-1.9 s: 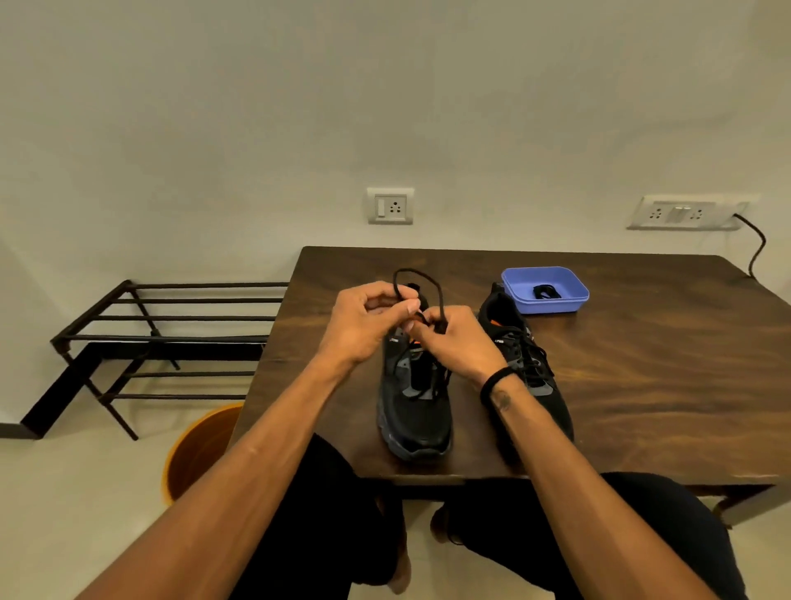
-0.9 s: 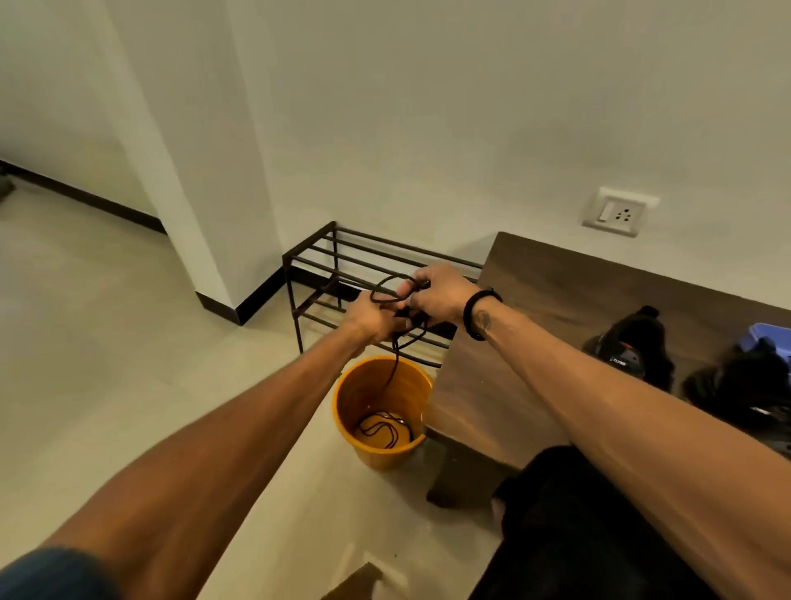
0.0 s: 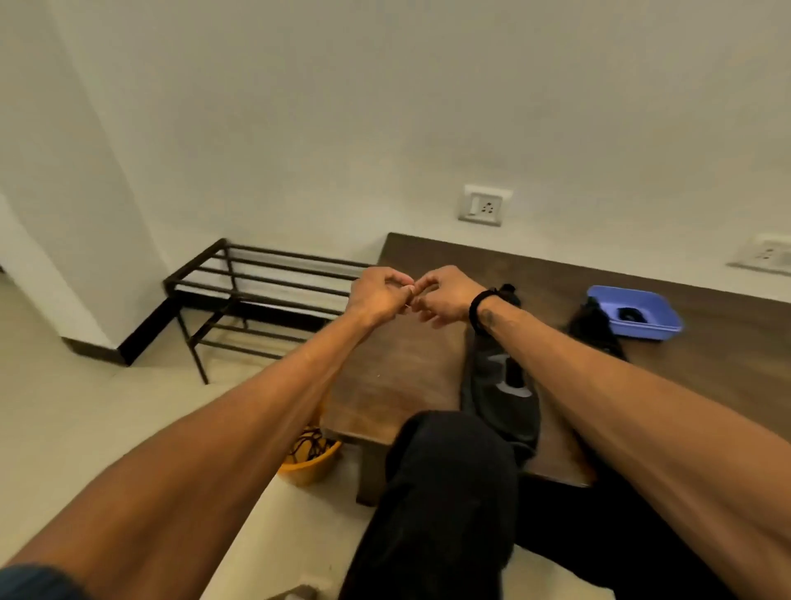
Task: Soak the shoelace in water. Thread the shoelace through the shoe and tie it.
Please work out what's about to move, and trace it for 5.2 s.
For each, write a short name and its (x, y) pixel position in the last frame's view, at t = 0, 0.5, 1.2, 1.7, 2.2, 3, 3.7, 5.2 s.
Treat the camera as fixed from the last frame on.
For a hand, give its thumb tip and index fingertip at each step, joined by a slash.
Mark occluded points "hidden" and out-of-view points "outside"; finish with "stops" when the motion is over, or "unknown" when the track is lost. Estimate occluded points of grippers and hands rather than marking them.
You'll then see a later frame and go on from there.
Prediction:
black shoelace: (632, 314) hidden hidden (600, 270) (530, 337) (554, 312) (569, 351) (574, 377)
black sneaker with orange insole: (502, 384) (502, 384) (502, 384) (502, 384) (505, 377) (516, 373) stops
black sneaker with orange insole: (596, 346) (596, 346) (596, 346) (596, 346) (602, 390) (692, 380) stops
left hand: (413, 289)/(414, 285) (625, 303)/(626, 298) (621, 300)/(623, 298) (615, 288)/(606, 271) (518, 336)/(514, 338) (473, 242)/(494, 255) (545, 259)/(550, 273) (515, 385)/(513, 365)
right hand: (416, 303)/(412, 301) (657, 305)/(644, 306) (622, 309)/(627, 304) (609, 258)/(604, 261) (566, 397)/(562, 372) (575, 307)/(572, 299) (549, 313)/(537, 314) (585, 304)/(587, 300)

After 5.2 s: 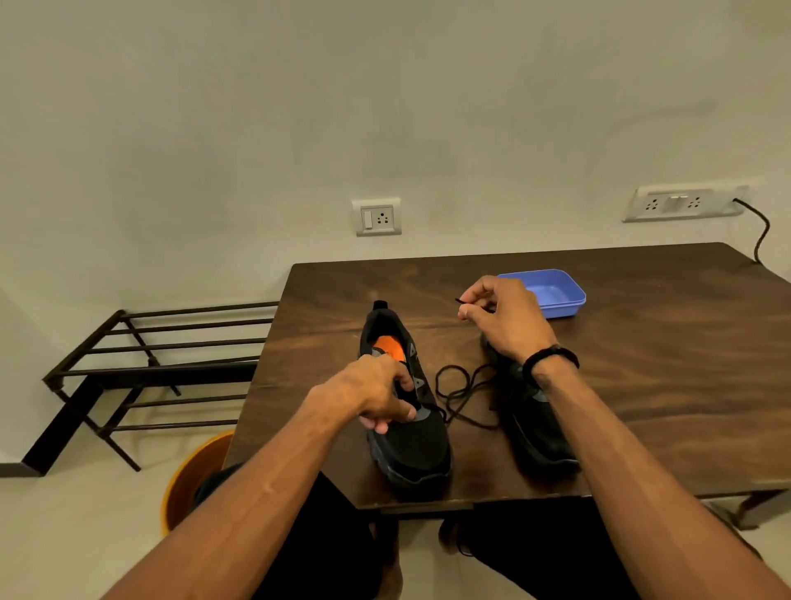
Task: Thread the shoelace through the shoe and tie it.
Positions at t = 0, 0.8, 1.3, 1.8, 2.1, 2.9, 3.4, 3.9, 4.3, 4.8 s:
black shoelace: (462, 390) (454, 388) (451, 406) (428, 383) (427, 388) (460, 416) (468, 426) (470, 378) (469, 398) (472, 393)
left hand: (409, 411)/(410, 388) (412, 370)/(410, 388) (412, 406)/(410, 416) (413, 413)/(418, 414) (415, 399)/(407, 398) (365, 353)/(371, 350) (375, 390)/(381, 387) (372, 400)/(379, 397) (373, 413)/(378, 401) (378, 412)/(381, 401)
right hand: (462, 307)/(463, 303) (452, 335)/(448, 333) (450, 394)/(442, 401) (434, 392)/(435, 394) (422, 414)/(423, 385) (382, 392)/(390, 368) (412, 384)/(405, 378) (408, 398)/(411, 401) (398, 398)/(388, 402) (401, 402)/(392, 406)

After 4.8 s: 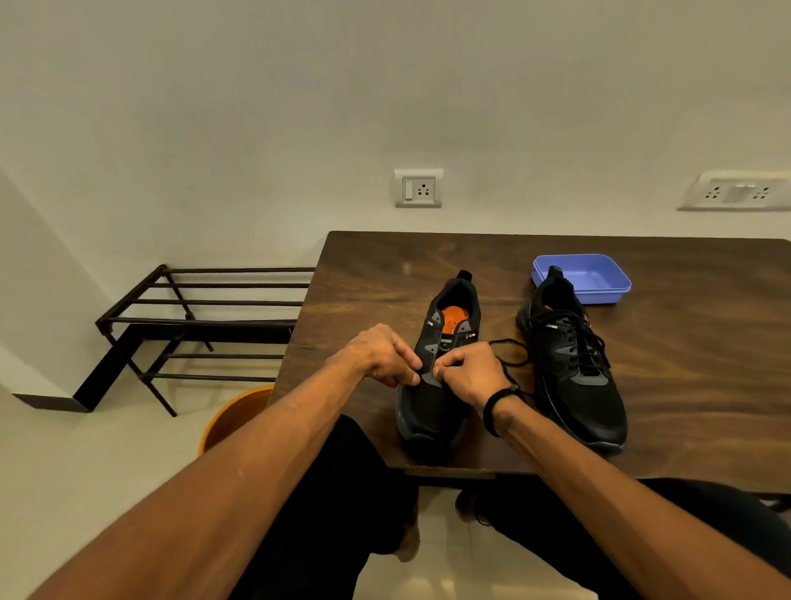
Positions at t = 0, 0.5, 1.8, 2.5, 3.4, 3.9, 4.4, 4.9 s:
black shoelace: (510, 369) (508, 371) (508, 354) (508, 353) (509, 403) (410, 358) (333, 335) (497, 183)
left hand: (415, 379)/(418, 369) (419, 378)/(420, 368) (422, 382)/(415, 375) (420, 384)/(415, 375) (423, 360)/(421, 366) (321, 241)/(325, 243) (207, 256)/(204, 253) outside
right hand: (437, 372)/(429, 374) (432, 366)/(426, 379) (439, 373)/(443, 387) (447, 369)/(445, 382) (436, 372)/(430, 369) (413, 396)/(425, 372) (429, 383)/(434, 346) outside

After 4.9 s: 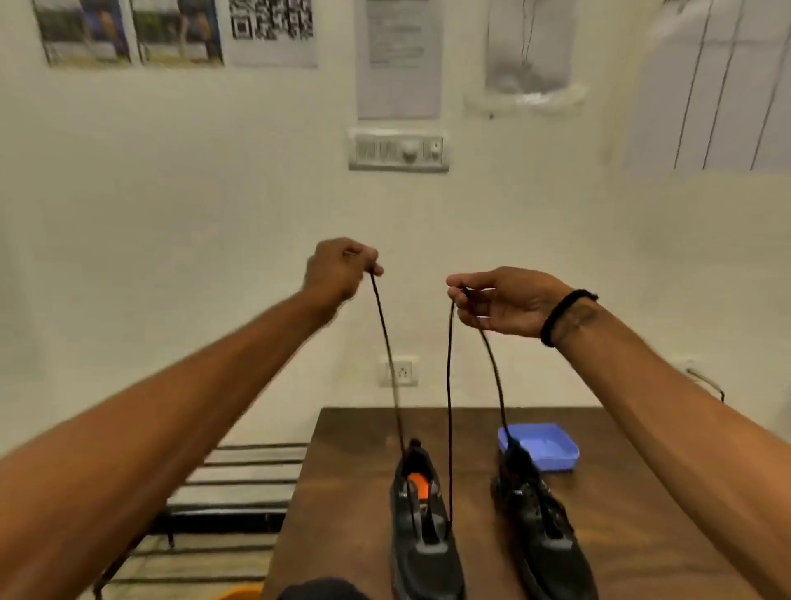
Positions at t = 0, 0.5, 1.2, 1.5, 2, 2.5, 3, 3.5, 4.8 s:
black shoelace: (450, 396) (449, 346) (450, 466) (437, 552) (433, 545) (432, 372) (437, 307) (435, 423) (437, 579)
black sneaker with orange insole: (424, 529) (424, 529) (392, 532) (387, 531) (395, 523) stops
left hand: (374, 257)/(374, 266) (405, 221)/(403, 229) (378, 537)/(371, 539) (377, 531)/(376, 528) (371, 481)/(373, 489) (390, 304)/(401, 302) (388, 177)/(393, 179) (404, 226)/(407, 226) (391, 513)/(376, 528)
right hand: (463, 289)/(449, 287) (428, 230)/(430, 246) (426, 392)/(418, 403) (392, 495)/(389, 500) (400, 489)/(395, 497) (446, 273)/(437, 277) (453, 159)/(441, 165) (411, 282)/(409, 290) (378, 546)/(392, 512)

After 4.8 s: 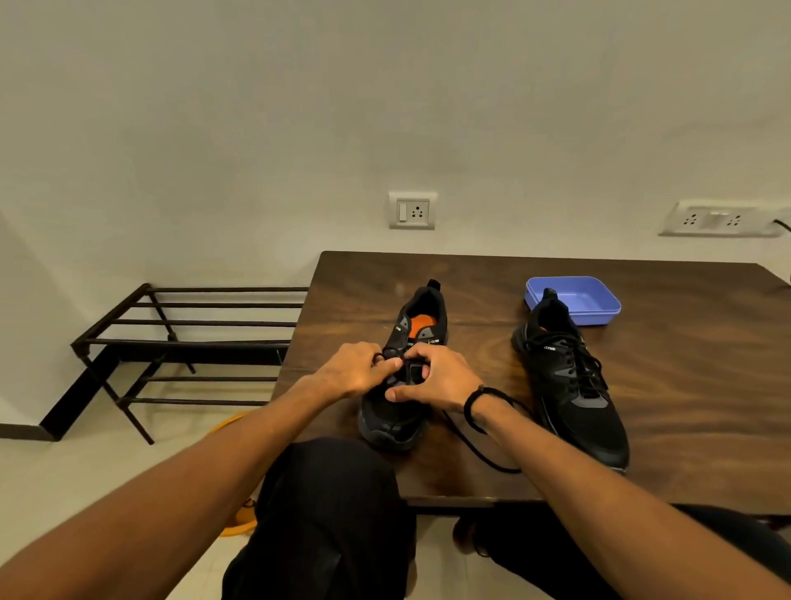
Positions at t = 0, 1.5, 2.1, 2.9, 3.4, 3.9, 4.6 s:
black shoelace: (451, 424) (511, 209) (457, 26) (438, 275) (469, 390) (342, 391) (339, 393)
black sneaker with orange insole: (405, 371) (417, 394) (417, 394) (417, 394) (412, 378) (429, 396) (428, 397)
left hand: (402, 359)/(384, 374) outside outside outside (415, 371)/(391, 365) (420, 384)/(407, 385) (413, 381)/(408, 383)
right hand: (387, 392)/(403, 358) outside outside (492, 51)/(486, 57) (455, 350)/(454, 350) (434, 385)/(432, 391) (412, 386)/(407, 390)

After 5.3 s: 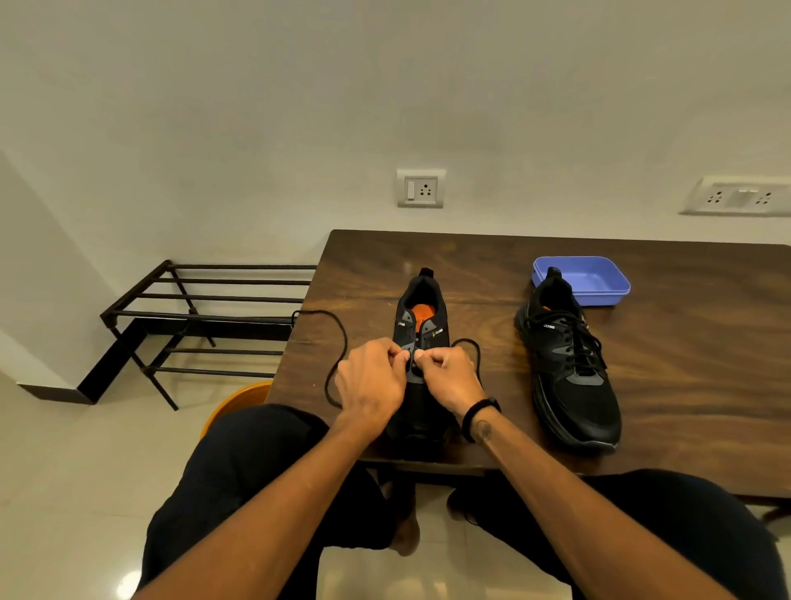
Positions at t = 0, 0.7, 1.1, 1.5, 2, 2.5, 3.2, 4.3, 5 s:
black shoelace: (339, 361) (345, 394) (353, 365) (346, 382) (340, 356) (347, 376) (334, 350) (388, 357) (383, 373)
left hand: (404, 349)/(400, 357) (392, 352)/(391, 338) (371, 312)/(365, 314) (387, 356)/(390, 341) (318, 317)/(313, 321) (397, 360)/(393, 358) (398, 398)/(385, 389) (409, 314)/(409, 308) (447, 335)/(451, 332)
right hand: (419, 351)/(422, 381) (399, 390)/(422, 363) (401, 391)/(423, 362) (401, 393)/(420, 348) (401, 393)/(423, 348) (403, 393)/(424, 345) (427, 379)/(426, 331) (470, 298)/(471, 294) (464, 315)/(457, 317)

